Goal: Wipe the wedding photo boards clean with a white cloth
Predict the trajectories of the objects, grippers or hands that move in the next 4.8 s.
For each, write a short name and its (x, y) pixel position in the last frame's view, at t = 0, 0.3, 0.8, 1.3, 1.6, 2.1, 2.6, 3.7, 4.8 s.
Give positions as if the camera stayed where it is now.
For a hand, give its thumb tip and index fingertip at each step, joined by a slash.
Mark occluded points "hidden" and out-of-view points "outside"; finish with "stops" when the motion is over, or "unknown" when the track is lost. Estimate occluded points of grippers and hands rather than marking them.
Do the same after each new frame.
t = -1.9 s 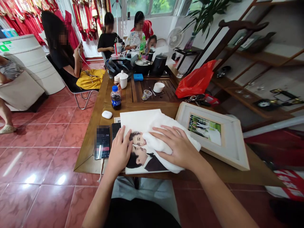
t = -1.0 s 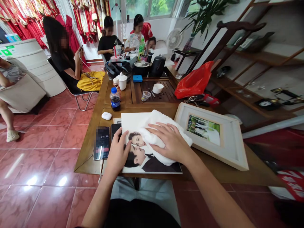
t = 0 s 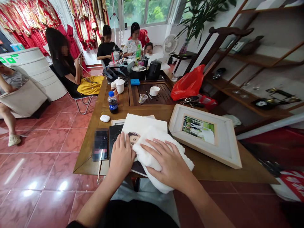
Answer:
white cloth: (162, 157) (167, 149) (168, 154) (168, 153) (167, 148) (157, 133) (158, 147) (169, 149) (157, 143)
left hand: (132, 147)/(129, 135) (135, 147)/(130, 133) (129, 140)/(133, 130) (136, 150)/(132, 137) (134, 150)/(131, 136) (132, 150)/(131, 135) stops
right hand: (148, 163)/(140, 146) (152, 152)/(146, 138) (152, 159)/(144, 142) (152, 161)/(143, 145) (153, 155)/(144, 141) (144, 139)/(137, 127) (149, 159)/(136, 145) (158, 157)/(147, 142) (148, 153)/(134, 139)

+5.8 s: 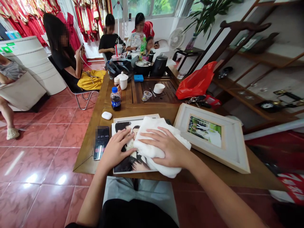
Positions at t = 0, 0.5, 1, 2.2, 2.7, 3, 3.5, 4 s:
white cloth: (162, 146) (161, 134) (172, 150) (172, 152) (156, 129) (157, 133) (163, 149) (162, 133)
right hand: (153, 156)/(138, 141) (147, 141)/(140, 128) (160, 159)/(146, 143) (160, 162)/(145, 145) (142, 133)/(137, 122) (143, 140)/(136, 127) (155, 163)/(139, 147) (149, 139)/(142, 127)

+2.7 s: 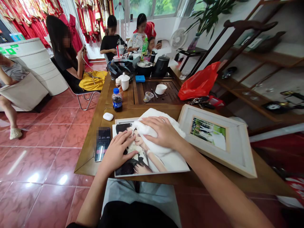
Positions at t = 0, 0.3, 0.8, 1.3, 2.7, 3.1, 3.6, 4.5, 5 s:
white cloth: (159, 131) (159, 135) (166, 151) (165, 135) (162, 143) (167, 146) (163, 141) (172, 137) (179, 151)
left hand: (137, 152)/(138, 136) (137, 152)/(137, 137) (135, 151)/(137, 136) (137, 152)/(136, 137) (139, 152)/(138, 137) (139, 152)/(139, 136) (139, 152)/(138, 136) (139, 151)/(139, 136) (131, 143)/(136, 133)
right hand: (144, 135)/(139, 123) (145, 142)/(138, 129) (157, 165)/(140, 149) (151, 141)/(144, 128) (152, 154)/(139, 139) (157, 155)/(143, 140) (153, 150)/(142, 136) (156, 142)/(150, 128) (162, 158)/(154, 142)

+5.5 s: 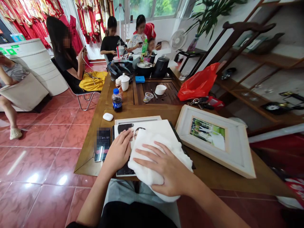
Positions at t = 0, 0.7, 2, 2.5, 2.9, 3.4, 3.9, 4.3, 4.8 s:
white cloth: (160, 162) (176, 152) (160, 148) (171, 137) (159, 136) (153, 132) (168, 133) (163, 150) (170, 153)
right hand: (152, 184)/(132, 161) (159, 157)/(151, 141) (145, 154)/(137, 138) (154, 139)/(150, 126) (143, 140)/(139, 126) (138, 138)/(133, 125) (151, 136)/(148, 123) (150, 158)/(141, 141) (156, 164)/(144, 146)

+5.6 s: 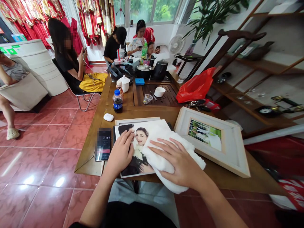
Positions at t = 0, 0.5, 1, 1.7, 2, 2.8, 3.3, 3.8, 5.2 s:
white cloth: (175, 158) (169, 153) (166, 151) (164, 142) (164, 139) (168, 138) (176, 150) (186, 158) (209, 136)
left hand: (132, 144)/(137, 134) (132, 144)/(136, 134) (132, 144)/(137, 134) (132, 144)/(136, 134) (132, 144)/(137, 134) (132, 144)/(136, 134) (132, 144)/(137, 134) (129, 144)/(137, 137) (119, 148)/(130, 143)
right hand: (160, 167)/(146, 149) (155, 161)/(144, 144) (150, 158)/(142, 140) (148, 147)/(143, 132) (149, 143)/(144, 129) (152, 140)/(148, 127) (159, 154)/(153, 138) (186, 158)/(183, 141) (190, 149)/(171, 144)

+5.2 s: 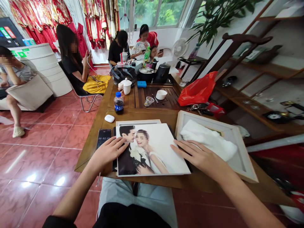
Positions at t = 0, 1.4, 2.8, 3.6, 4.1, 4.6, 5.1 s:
white cloth: (208, 139) (208, 139) (208, 139) (208, 139) (199, 137) (215, 138) (167, 152)
wedding portrait photo board: (151, 149) (171, 144) (148, 148) (147, 148) stops
left hand: (118, 148)/(130, 144) (134, 131)/(137, 120) (118, 144)/(117, 136) (127, 143)/(128, 135) (127, 145)/(129, 136) (127, 146)/(129, 137) (132, 145)/(132, 135)

